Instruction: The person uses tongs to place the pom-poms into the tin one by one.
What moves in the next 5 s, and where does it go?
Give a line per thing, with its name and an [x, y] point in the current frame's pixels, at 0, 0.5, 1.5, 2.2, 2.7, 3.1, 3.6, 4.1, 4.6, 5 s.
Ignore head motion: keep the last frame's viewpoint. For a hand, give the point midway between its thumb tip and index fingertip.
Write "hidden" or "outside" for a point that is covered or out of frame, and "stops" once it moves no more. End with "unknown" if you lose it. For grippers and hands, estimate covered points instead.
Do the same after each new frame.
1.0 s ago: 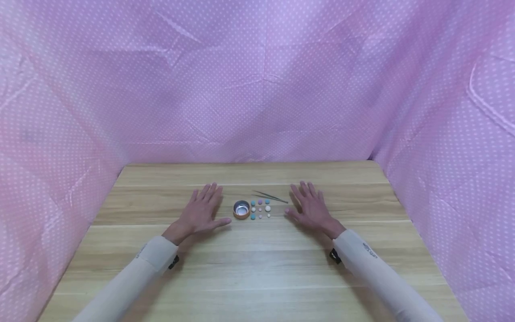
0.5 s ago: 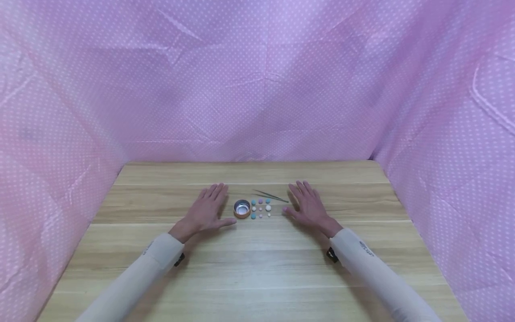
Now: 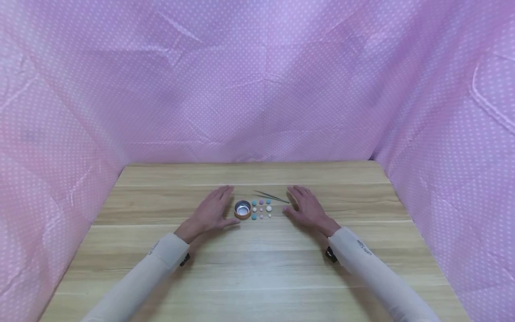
left hand: [234, 205] [237, 204] [241, 208] [242, 211] stops
right hand: [286, 199] [285, 197] [279, 200] [275, 199] [273, 199] [274, 198] stops

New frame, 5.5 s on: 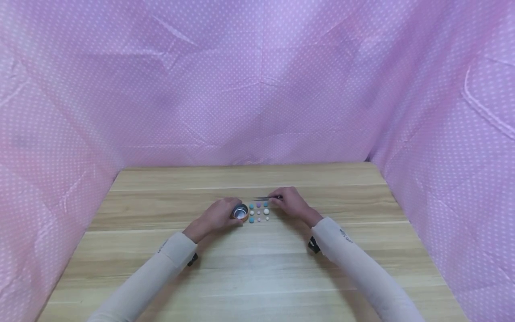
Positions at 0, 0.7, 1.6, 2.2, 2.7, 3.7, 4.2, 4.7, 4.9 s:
teal pom-pom: [252, 207] [252, 207] [252, 207] [251, 205] [250, 202] [244, 207] [244, 208] [238, 215] [238, 215]

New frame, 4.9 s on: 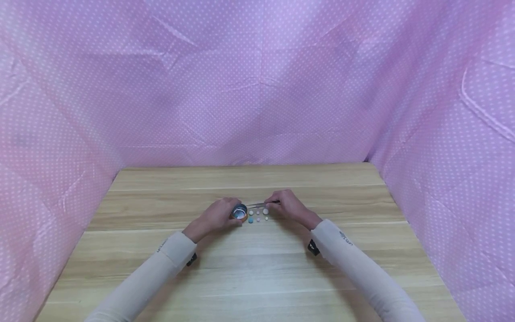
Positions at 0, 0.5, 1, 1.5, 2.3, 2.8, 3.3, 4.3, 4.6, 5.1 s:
metal tweezers: [262, 205] [268, 201] [271, 200] [272, 201] [272, 201] [271, 201] [269, 202] [262, 207] stops
pink pom-pom: [258, 206] [258, 206] [258, 206] [258, 206] [258, 205] [256, 205] [253, 206] [245, 210] [244, 211] [242, 213]
right hand: [264, 207] [268, 206] [273, 203] [274, 204] [274, 203] [272, 204] [270, 205] [265, 209] stops

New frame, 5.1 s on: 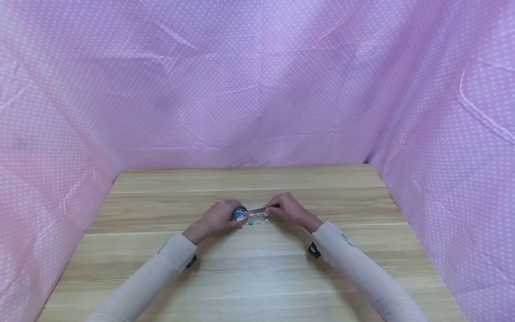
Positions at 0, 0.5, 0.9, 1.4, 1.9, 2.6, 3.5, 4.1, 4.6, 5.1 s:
metal tweezers: [261, 210] [262, 209] [265, 207] [269, 205] [273, 205] [279, 203] [280, 204] [280, 205] [279, 205] [275, 207]
right hand: [264, 212] [264, 211] [266, 210] [268, 208] [273, 208] [278, 207] [281, 208] [281, 209] [280, 209] [275, 210]

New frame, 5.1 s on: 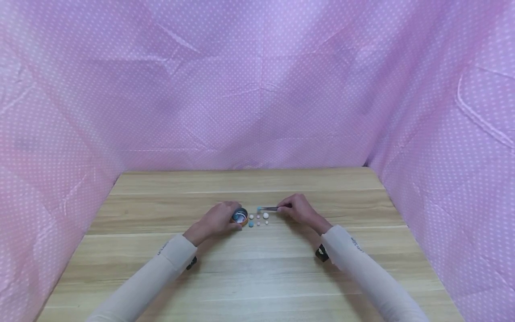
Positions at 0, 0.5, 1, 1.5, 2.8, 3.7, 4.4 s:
metal tweezers: [275, 208] [270, 209] [266, 209] [262, 211] [260, 212] [266, 209] [267, 212]
teal pom-pom: [259, 209] [254, 210] [249, 209] [245, 212] [242, 213] stops
right hand: [276, 211] [271, 211] [268, 212] [263, 213] [262, 215] [266, 212] [269, 215]

